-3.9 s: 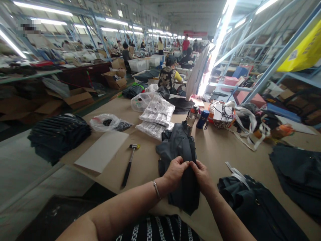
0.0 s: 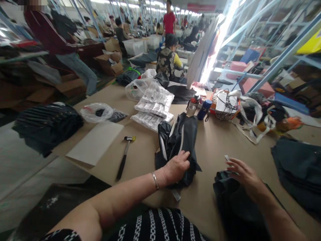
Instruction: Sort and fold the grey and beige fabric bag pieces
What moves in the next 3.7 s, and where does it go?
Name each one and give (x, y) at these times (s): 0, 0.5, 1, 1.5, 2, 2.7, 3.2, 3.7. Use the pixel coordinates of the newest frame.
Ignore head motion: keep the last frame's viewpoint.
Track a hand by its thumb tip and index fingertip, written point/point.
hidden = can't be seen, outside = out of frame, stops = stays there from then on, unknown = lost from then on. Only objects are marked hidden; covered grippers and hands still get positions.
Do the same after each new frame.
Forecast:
dark grey fabric bag piece: (188, 142) (197, 163) (194, 170) (183, 169) (185, 153) (174, 168) (175, 172) (183, 165)
left hand: (187, 166)/(187, 166) (189, 166)/(188, 163) (194, 169)/(192, 169) (191, 161)/(188, 163) (169, 142)/(168, 146) (170, 171)/(175, 167) (152, 202)/(165, 197) (163, 149)/(164, 150)
right hand: (236, 167)/(232, 164) (200, 167)/(200, 165) (203, 164)/(197, 158) (193, 167)/(190, 159) (197, 160)/(195, 158) (178, 169)/(180, 159) (191, 158)/(186, 159) unknown

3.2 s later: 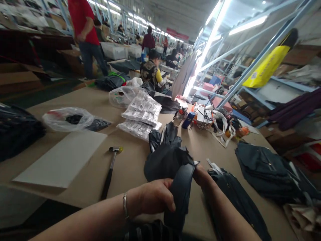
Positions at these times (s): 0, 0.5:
dark grey fabric bag piece: (176, 177) (183, 169)
left hand: (169, 205)/(180, 197) (166, 156)/(167, 156)

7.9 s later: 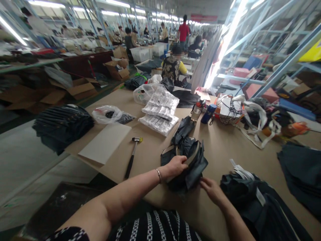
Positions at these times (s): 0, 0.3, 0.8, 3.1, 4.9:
dark grey fabric bag piece: (192, 164) (205, 177) (182, 190) (191, 167) (258, 218)
left hand: (188, 167)/(186, 166) (190, 166)/(191, 167) (182, 168)/(184, 169) (174, 139)/(177, 142) (180, 165)/(178, 167)
right hand: (201, 178)/(200, 180) (208, 166)/(203, 154) (180, 174)/(178, 170) (200, 180)/(207, 186) (259, 198)/(258, 195)

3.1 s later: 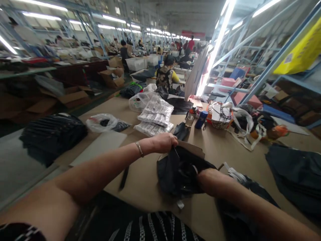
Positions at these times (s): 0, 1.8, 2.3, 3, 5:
dark grey fabric bag piece: (185, 171) (251, 219) (251, 214) stops
dark grey fabric bag piece: hidden (184, 167) (181, 177) (179, 156) (215, 179)
left hand: (169, 146)/(172, 149) (176, 173)/(175, 175) (176, 177)/(176, 177) (182, 165)/(180, 162) unknown
right hand: (195, 185)/(202, 191) (252, 200)/(250, 197) (186, 171)/(178, 163) (186, 160)/(190, 162) (250, 188)/(241, 181)

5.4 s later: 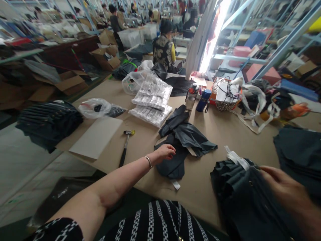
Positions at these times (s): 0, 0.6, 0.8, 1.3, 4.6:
dark grey fabric bag piece: (227, 177) (252, 197) (252, 197) (252, 197) hidden
dark grey fabric bag piece: (196, 141) (190, 135) (200, 150) (189, 147) (228, 185)
left hand: (175, 154)/(175, 152) (176, 159)/(178, 158) (191, 152)/(193, 147) (190, 142)/(190, 147) (163, 147)/(161, 145)

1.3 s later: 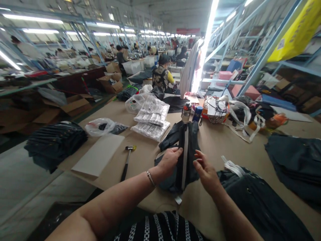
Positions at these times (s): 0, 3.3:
dark grey fabric bag piece: (186, 154) (225, 190)
left hand: (186, 150)/(187, 156) (164, 160)/(162, 158)
right hand: (196, 160)/(196, 152) (235, 185)/(232, 179)

